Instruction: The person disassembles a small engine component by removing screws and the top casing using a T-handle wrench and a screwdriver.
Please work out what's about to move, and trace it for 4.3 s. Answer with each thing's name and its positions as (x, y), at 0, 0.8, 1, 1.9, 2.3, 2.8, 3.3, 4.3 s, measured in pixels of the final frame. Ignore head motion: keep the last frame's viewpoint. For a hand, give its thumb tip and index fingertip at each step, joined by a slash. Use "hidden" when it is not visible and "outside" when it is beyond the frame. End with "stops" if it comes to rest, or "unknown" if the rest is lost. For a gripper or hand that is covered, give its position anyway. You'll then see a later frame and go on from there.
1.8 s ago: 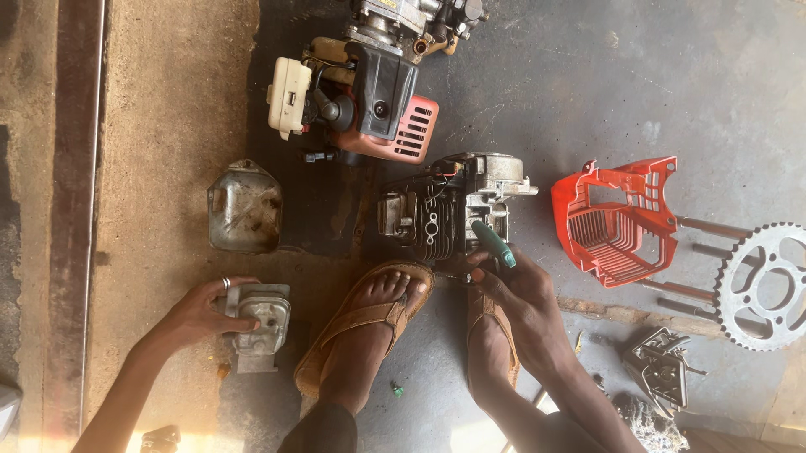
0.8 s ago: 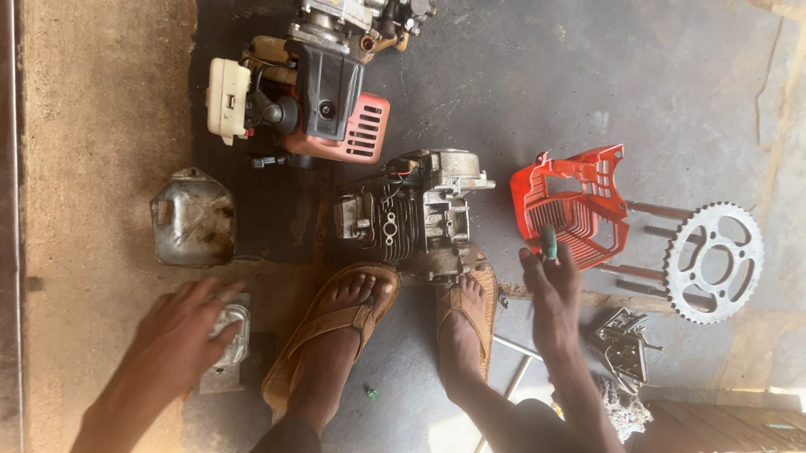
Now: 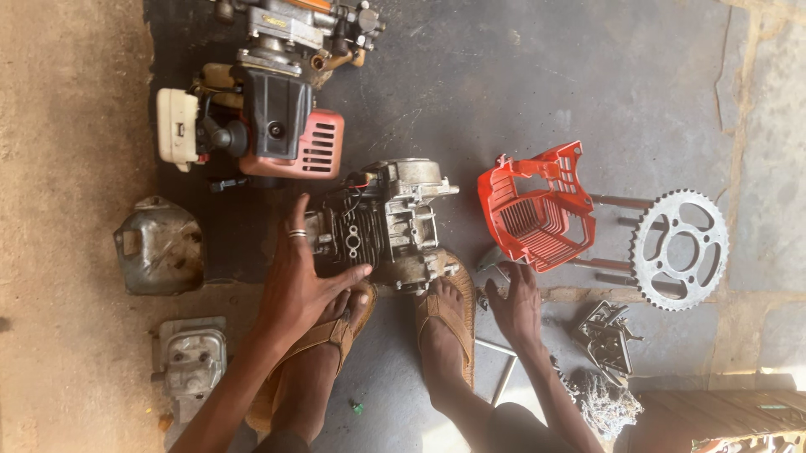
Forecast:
bare metal engine block: (382, 225) (383, 222) (383, 220) (394, 200) (384, 236) (366, 254) (389, 240) (407, 266)
left hand: (371, 274)/(301, 196) (366, 249)/(347, 249) (365, 251)/(345, 248) (381, 269)/(333, 213) (347, 283)/(315, 229) (324, 284)/(301, 222) (347, 289)/(320, 217) (336, 283)/(361, 217)
right hand: (491, 280)/(501, 262) (444, 163)/(444, 159) (439, 144)/(431, 157) (467, 163)/(455, 148) (434, 253)/(467, 203) (399, 291)/(440, 218) (440, 265)/(463, 196) (457, 298)/(471, 235)

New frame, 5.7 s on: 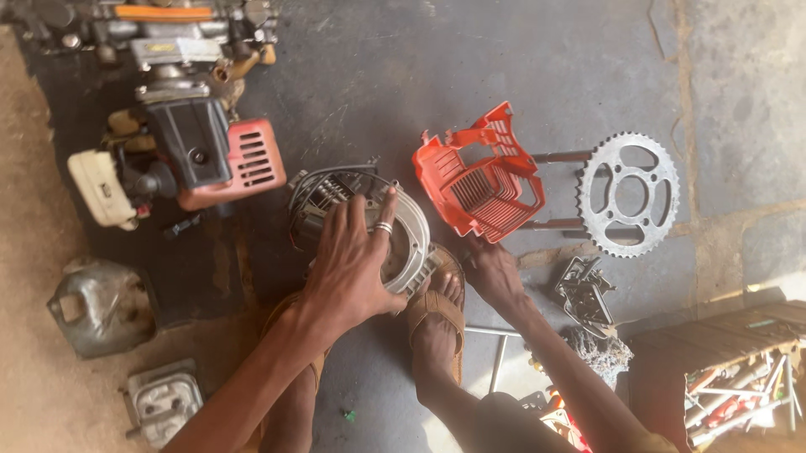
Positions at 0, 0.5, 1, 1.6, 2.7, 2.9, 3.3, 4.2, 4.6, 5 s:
bare metal engine block: (363, 229) (380, 215) (376, 213) (372, 218) (376, 223) (378, 223) (379, 216) (375, 208) stops
teal T-handle wrench: hidden (541, 234) (508, 214) (449, 253) (440, 260) (440, 247) (438, 215) (432, 136) (442, 159) (423, 150)
left hand: (399, 307)/(385, 183) (434, 290)/(419, 188) (431, 288)/(418, 188) (432, 280)/(418, 186) (430, 281)/(418, 193) (419, 282)/(421, 197) (425, 280)/(425, 195) (413, 242)/(408, 161) (438, 216)/(435, 193) (432, 192)/(434, 181)
right hand: (466, 256)/(461, 234) (557, 239)/(534, 215) (514, 207)/(489, 193) (467, 236)/(456, 199) (460, 247)/(462, 246) (451, 262)/(450, 258) (425, 258)/(438, 235) (437, 183)/(414, 158) (436, 152)/(437, 113) (452, 183)/(454, 163)

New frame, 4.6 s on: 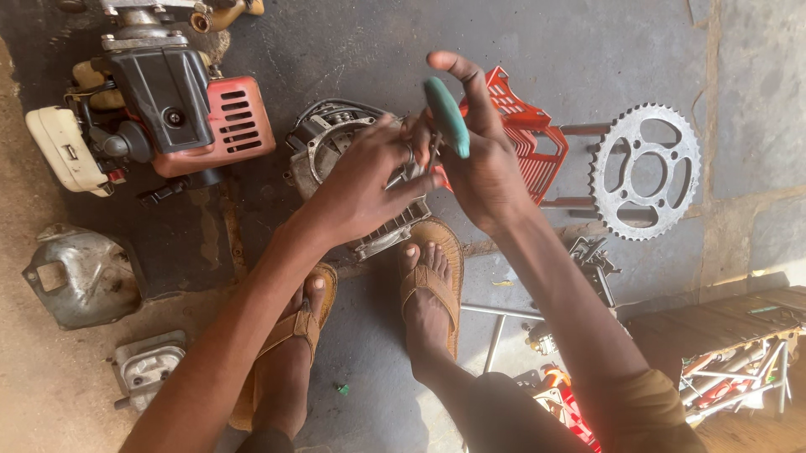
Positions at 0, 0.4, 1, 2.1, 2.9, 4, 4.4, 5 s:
teal T-handle wrench: (442, 123) (419, 115) (414, 118) (412, 117) (414, 106) (394, 80) (296, 49) (78, 163)
left hand: (436, 187)/(434, 161) (430, 161)/(433, 149) (429, 161)/(448, 144) (433, 158)/(437, 143) (449, 176)/(431, 143) (424, 144)/(422, 128) (348, 145)/(345, 121) (134, 236)/(117, 206)
right hand: (433, 114)/(435, 68) (452, 149)/(454, 128) (458, 169)/(458, 157) (415, 205)/(427, 184) (422, 202)/(427, 185) (422, 197)/(427, 184) (391, 294)/(385, 282) (230, 313)/(204, 294)

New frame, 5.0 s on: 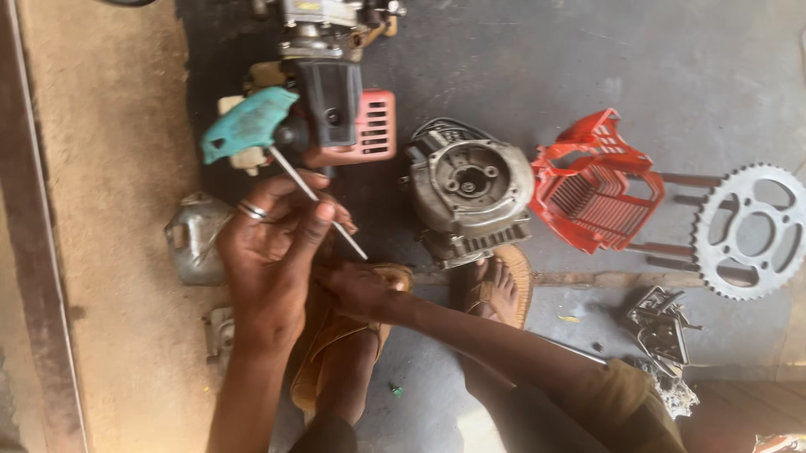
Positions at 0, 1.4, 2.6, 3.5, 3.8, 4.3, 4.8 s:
bare metal engine block: (470, 191) (464, 185) (439, 221) (479, 188) stops
teal T-handle wrench: (264, 141) (582, 269) stops
left hand: (329, 207)/(319, 180) (490, 175)/(465, 134) (468, 258)/(458, 163) (490, 270)/(498, 243) (490, 281)/(495, 246) (499, 285)/(497, 252) (490, 290)/(500, 248)
right hand: (325, 293)/(305, 271) (532, 294)/(533, 287) (585, 405)/(588, 390) outside outside (702, 450)/outside (733, 404)/(729, 395)

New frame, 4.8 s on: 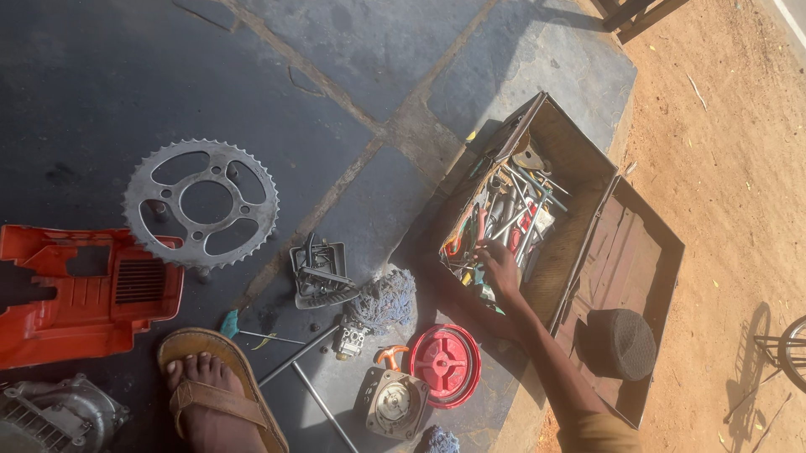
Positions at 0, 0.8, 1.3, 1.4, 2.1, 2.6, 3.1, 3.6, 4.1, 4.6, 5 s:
bare metal engine block: (57, 418) (60, 434) outside outside outside outside outside outside outside outside outside
green and yellow screwdriver: hidden (537, 219) (408, 371) (345, 408) outside (111, 411) (105, 410) outside outside outside outside
left hand: (244, 409)/(222, 363) outside/(179, 358) outside/(70, 415) outside/(86, 410) outside/(25, 377) outside/(40, 370) outside/(46, 369) outside/(47, 367) outside/(110, 375) outside/(102, 389) outside/(102, 385)
right hand: (482, 254)/(478, 247) (518, 240)/(513, 233) (448, 290)/(438, 303) (398, 321)/(389, 360) (46, 423)/(133, 425) (98, 342)/(145, 373) (80, 331)/(133, 363) outside (172, 424)/(227, 434) outside outside

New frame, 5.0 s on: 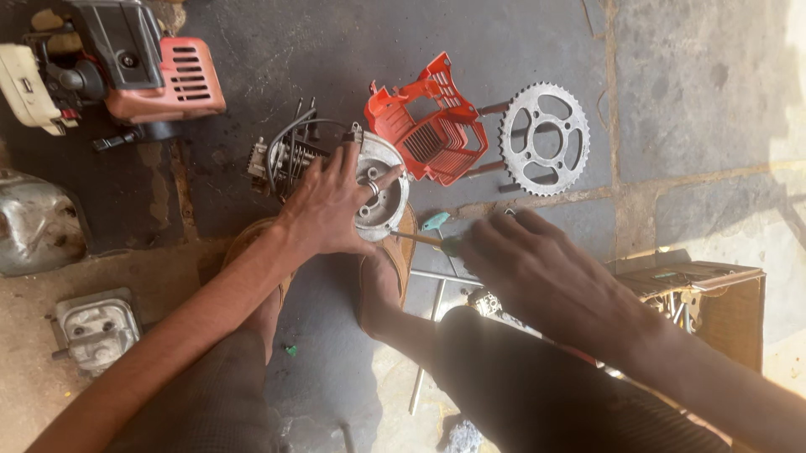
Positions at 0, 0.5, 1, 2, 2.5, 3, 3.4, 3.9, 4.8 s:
bare metal engine block: (332, 179) (329, 177) (332, 199) (332, 199) (258, 160) (272, 183) (253, 182) stops
green and yellow screwdriver: (451, 247) (451, 244) (439, 234) (432, 225) (347, 186) (272, 163) (246, 164) (243, 160) hidden
left hand: (375, 264)/(399, 166) (366, 254)/(396, 160) (286, 250)/(339, 171) (418, 224)/(401, 216) (354, 193)/(352, 182) (284, 174)/(295, 151) (265, 167)/(265, 153) (268, 164)/(268, 148) (269, 166)/(254, 161)
right hand: (489, 270)/(462, 248) (464, 256)/(471, 254) (467, 245)/(473, 245) (439, 217)/(461, 210) (383, 213)/(372, 196) (239, 151)/(212, 109) (206, 154)/(143, 102) (182, 141)/(126, 101) (197, 161)/(56, 124)

